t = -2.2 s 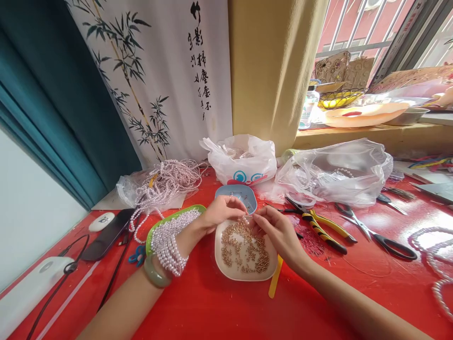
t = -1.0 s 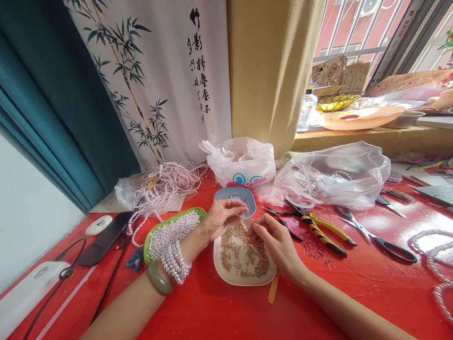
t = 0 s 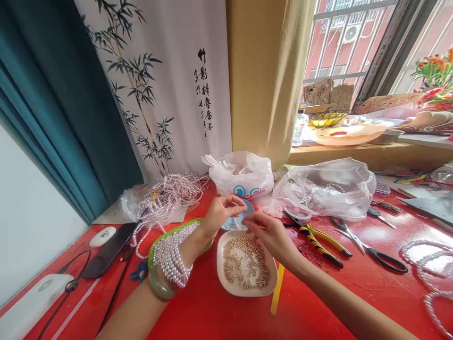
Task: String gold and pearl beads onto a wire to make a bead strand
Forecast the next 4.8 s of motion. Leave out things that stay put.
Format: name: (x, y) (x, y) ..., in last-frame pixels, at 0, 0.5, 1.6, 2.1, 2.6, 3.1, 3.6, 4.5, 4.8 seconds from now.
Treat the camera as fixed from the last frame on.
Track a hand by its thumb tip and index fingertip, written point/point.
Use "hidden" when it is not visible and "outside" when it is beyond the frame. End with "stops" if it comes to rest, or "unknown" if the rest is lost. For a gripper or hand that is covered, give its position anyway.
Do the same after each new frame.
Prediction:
pearl bead strand on wire: (236, 222) (237, 206) (240, 195) (241, 193) (241, 190) (240, 187) (222, 193) (226, 190) (225, 189)
left hand: (246, 208)/(245, 207) (243, 186)/(244, 187) (238, 167)/(242, 164) (239, 168)/(243, 169) unknown
right hand: (246, 222)/(243, 226) (238, 175)/(237, 177) (221, 196)/(212, 200) (188, 226)/(185, 226) (206, 196)/(200, 201) (238, 202)/(235, 201) (243, 205)/(235, 211) (243, 210)/(242, 215) (243, 211)/(243, 215)

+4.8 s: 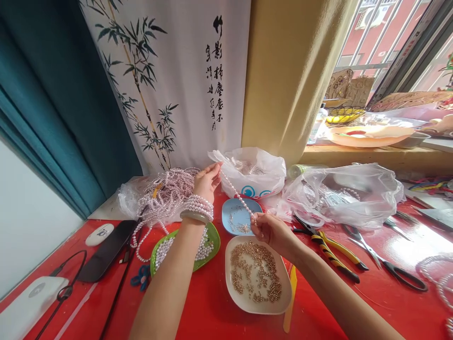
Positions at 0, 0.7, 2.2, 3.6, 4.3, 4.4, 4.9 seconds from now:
pearl bead strand on wire: (237, 194) (240, 196) (245, 197) (248, 197) (254, 201) stops
left hand: (220, 166)/(220, 163) (219, 170)/(220, 169) (229, 175)/(230, 173) (236, 178)/(237, 177) (240, 182)/(241, 181) (241, 182)/(241, 181) (245, 184)/(246, 183)
right hand: (256, 220)/(256, 224) (260, 216)/(259, 225) (262, 213)/(258, 223) (264, 213)/(260, 221) stops

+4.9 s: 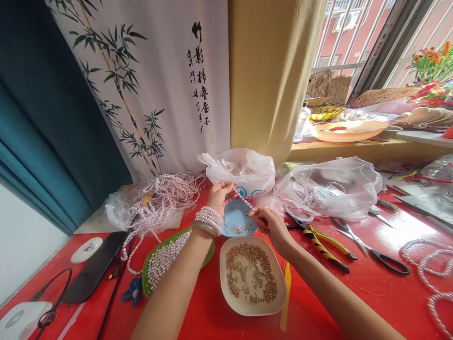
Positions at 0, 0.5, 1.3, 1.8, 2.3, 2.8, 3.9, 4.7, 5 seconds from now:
pearl bead strand on wire: (244, 199) (246, 200) (248, 200) (249, 202) (251, 204) (252, 204) (255, 205) (262, 221) (263, 230)
left hand: (235, 185)/(236, 184) (237, 185)/(238, 185) (239, 188)/(241, 187) (241, 191)/(243, 190) (244, 193)/(246, 193) (247, 194)/(249, 195) (254, 194)/(252, 197) (262, 198)/(259, 200) (277, 216)/(272, 216)
right hand: (257, 212)/(252, 218) (258, 211)/(257, 220) (259, 212)/(254, 218) (259, 213)/(256, 219) (258, 214)/(257, 219) (259, 213)/(257, 219) (258, 209)/(260, 224) (265, 198)/(257, 199) (267, 206)/(263, 209)

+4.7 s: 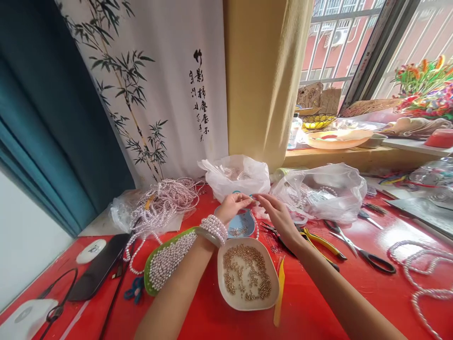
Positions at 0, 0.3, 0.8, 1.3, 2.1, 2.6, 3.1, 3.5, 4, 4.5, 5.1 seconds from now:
pearl bead strand on wire: (256, 222) (256, 229) (267, 247) (268, 245) (270, 246) (267, 244) (265, 243) (273, 259) (271, 258) (272, 260) (267, 263)
left hand: (255, 200)/(253, 203) (268, 216)/(264, 217) (257, 242)/(260, 236) (246, 265)/(246, 266) (245, 264)/(246, 267) (243, 264)/(247, 266) (231, 228)/(233, 229) (226, 211)/(228, 212) (226, 210)/(227, 213) (227, 210)/(228, 211) (247, 235)/(244, 232)
right hand: (258, 200)/(251, 201) (259, 207)/(256, 210) (276, 232)/(277, 239) (273, 236)/(275, 244) (275, 233)/(278, 241) (274, 218)/(276, 224) (265, 223)/(267, 232) (259, 232)/(261, 242) (258, 233)/(261, 242) (258, 234)/(260, 240) (255, 245)/(258, 254)

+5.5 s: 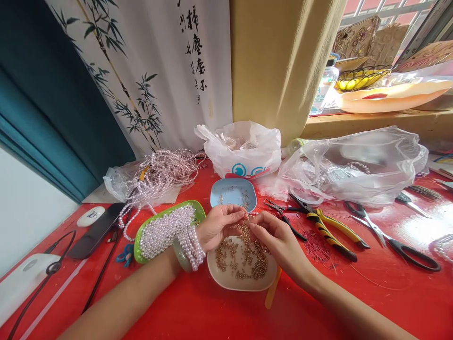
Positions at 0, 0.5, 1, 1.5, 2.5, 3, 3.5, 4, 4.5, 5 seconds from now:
left hand: (247, 213)/(245, 214) (247, 216)/(245, 215) (245, 215)/(246, 209) (193, 213)/(196, 213) (201, 238)/(201, 238) (205, 265)/(200, 269) (202, 240)/(204, 242) (244, 210)/(241, 206) (245, 218)/(246, 212) (247, 218)/(247, 214)

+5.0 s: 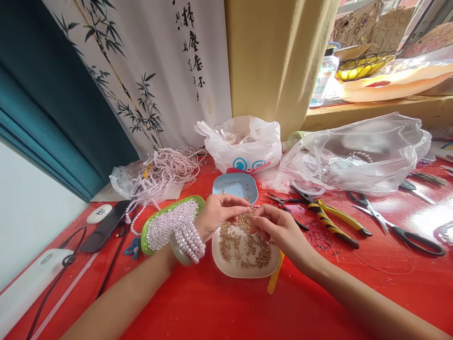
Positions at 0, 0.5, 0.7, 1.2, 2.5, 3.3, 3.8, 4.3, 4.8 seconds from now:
pearl bead strand on wire: (265, 236) (266, 238) (267, 239) (267, 239) (273, 240) (214, 271) (211, 267) stops
left hand: (249, 209)/(248, 205) (248, 211)/(249, 207) (248, 211)/(249, 208) (245, 210)/(248, 195) (266, 227)/(259, 222) (256, 227)/(261, 228) (246, 225)/(250, 226) (245, 223)/(248, 223) (247, 222)/(248, 221)
right hand: (254, 219)/(257, 226) (254, 220)/(258, 227) (254, 220)/(257, 226) (253, 219)/(257, 227) (267, 199)/(262, 203) (282, 192)/(286, 209) (272, 215)/(266, 220) (275, 220)/(264, 228) (274, 219)/(263, 228)

